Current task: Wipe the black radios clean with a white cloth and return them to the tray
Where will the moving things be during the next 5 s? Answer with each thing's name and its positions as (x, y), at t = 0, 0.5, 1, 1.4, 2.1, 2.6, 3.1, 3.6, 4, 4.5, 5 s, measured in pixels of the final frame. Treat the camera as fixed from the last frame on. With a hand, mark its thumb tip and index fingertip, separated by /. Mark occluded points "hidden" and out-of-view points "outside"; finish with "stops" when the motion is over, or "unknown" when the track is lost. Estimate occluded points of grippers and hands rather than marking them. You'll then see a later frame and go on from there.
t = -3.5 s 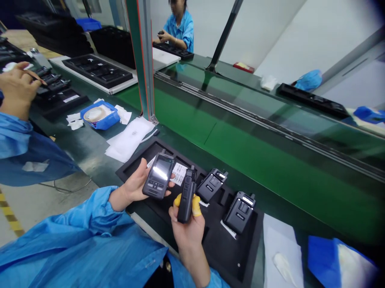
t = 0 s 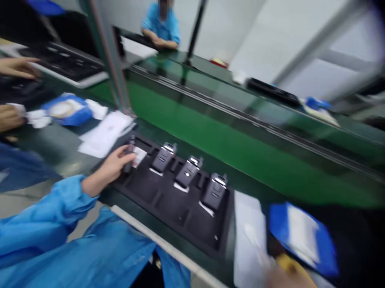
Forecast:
black radio: (129, 156) (135, 145) (131, 146) stops
white cloth: hidden hidden (204, 200) (170, 193) (163, 204) (165, 199) (169, 197) (169, 194) (175, 196) (180, 194) (168, 198)
left hand: (135, 153)/(132, 146) (141, 155)/(135, 134) (161, 177)/(164, 169) (168, 192)/(167, 194) (169, 195)/(171, 191) (169, 187)/(165, 191) (165, 190)/(165, 174) (162, 191)/(160, 190) (174, 189)/(174, 193) (176, 194)/(175, 200) (172, 195)/(169, 205)

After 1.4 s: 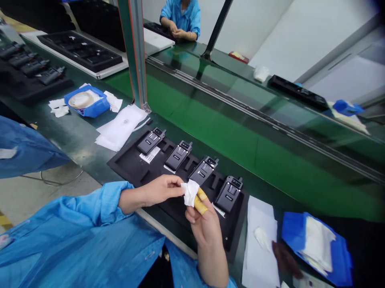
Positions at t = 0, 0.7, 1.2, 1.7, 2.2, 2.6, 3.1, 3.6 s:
white cloth: (191, 192) (184, 203) (185, 197) (188, 195) (189, 193) (196, 196) (202, 194) (191, 198)
left hand: (190, 191)/(187, 192) (193, 195)/(191, 190) (193, 187)/(185, 190) (188, 189)/(185, 172) (184, 189)/(182, 189) (197, 190)/(194, 193) (199, 194)/(196, 200) (196, 195)/(191, 204)
right hand: (196, 197)/(196, 188) (198, 199)/(192, 198) (191, 199)/(192, 197) (206, 199)/(215, 188) (202, 201)/(205, 198) (210, 192)/(209, 186) (210, 191)/(209, 183) (209, 189)/(206, 179)

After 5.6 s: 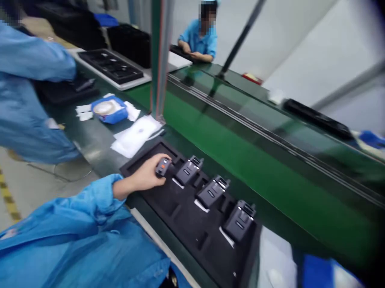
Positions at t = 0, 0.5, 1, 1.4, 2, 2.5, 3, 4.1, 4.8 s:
black radio: (162, 167) (158, 173) (159, 171) (159, 170) (158, 170) (160, 170) (160, 170) (165, 149) (165, 149)
white cloth: hidden (175, 173) (170, 166) (173, 166) (169, 166) (173, 171) (168, 164) (182, 204) (185, 215)
left hand: (163, 177)/(170, 160) (163, 184)/(170, 167) (165, 182)/(172, 167) (164, 182)/(171, 166) (164, 182)/(171, 165) (164, 182)/(171, 164) (167, 181)/(172, 165) (171, 160)/(165, 147) (191, 180)/(196, 153)

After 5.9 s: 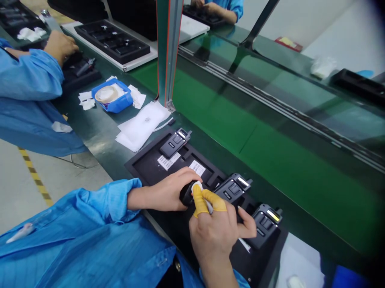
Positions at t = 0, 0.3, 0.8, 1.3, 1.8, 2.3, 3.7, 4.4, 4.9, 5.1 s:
black radio: (188, 194) (187, 190) (186, 192) (185, 191) (190, 194) (191, 196) (207, 165) stops
black radio: (232, 190) (232, 190) (232, 190) (232, 190) (232, 190) (232, 190) (217, 213) (212, 219) (211, 218) (213, 216)
white cloth: (197, 188) (205, 189) (190, 189) (195, 189) (201, 190) (214, 211) (251, 233) (223, 218) (226, 212) (230, 214)
left hand: (189, 203)/(204, 185) (185, 199)/(200, 182) (185, 201)/(201, 184) (187, 200)/(201, 183) (194, 205)/(204, 187) (186, 204)/(203, 189) (213, 224)/(237, 201) (210, 230)/(234, 211) (212, 228)/(235, 212) (215, 228)/(234, 208)
right hand: (208, 207)/(196, 203) (214, 203)/(202, 195) (205, 205)/(193, 201) unknown

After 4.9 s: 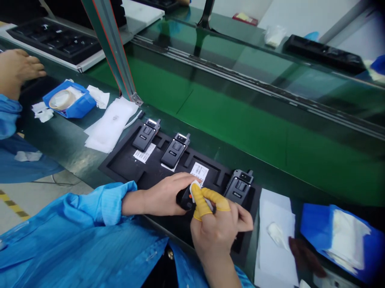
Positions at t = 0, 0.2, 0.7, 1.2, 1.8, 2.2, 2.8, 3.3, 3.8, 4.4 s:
black radio: (186, 198) (189, 195) (189, 195) (187, 199) (187, 196) (188, 194) (199, 172) (202, 165) stops
black radio: (238, 188) (238, 188) (238, 188) (238, 188) (238, 188) (238, 188) (238, 188) (234, 180) (225, 213) (213, 216)
white cloth: (194, 188) (198, 189) (208, 193) (191, 196) (209, 204) (207, 204) (240, 216) (238, 220) (275, 244) (224, 212)
left hand: (187, 207)/(203, 186) (190, 206)/(203, 183) (188, 206)/(203, 184) (187, 209)/(203, 187) (187, 206)/(201, 185) (189, 206)/(201, 183) (221, 166)/(225, 141) (253, 206)/(262, 172) (218, 226)/(247, 198) (211, 229)/(234, 203)
right hand: (210, 206)/(197, 201) (206, 208)/(197, 211) (216, 209)/(208, 206) (206, 212)/(193, 203) (216, 218)/(212, 211) (213, 214)/(209, 207) (243, 227)/(240, 218) (241, 230)/(240, 222) (270, 253)/(287, 250) (240, 238)/(225, 225)

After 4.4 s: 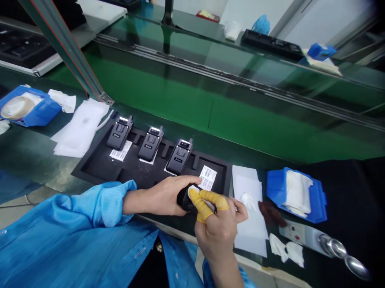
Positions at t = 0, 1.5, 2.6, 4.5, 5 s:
black radio: (187, 198) (188, 198) (189, 195) (208, 170) (208, 170)
white cloth: (193, 191) (193, 188) (208, 199) (342, 239) (219, 159)
left hand: (186, 210)/(202, 182) (187, 210)/(201, 184) (189, 207)/(201, 184) (202, 206)/(204, 196) (199, 214)/(206, 189)
right hand: (207, 210)/(194, 202) (206, 207)/(193, 199) (218, 216)/(211, 217) (349, 248)/(330, 243) (232, 169)/(222, 166)

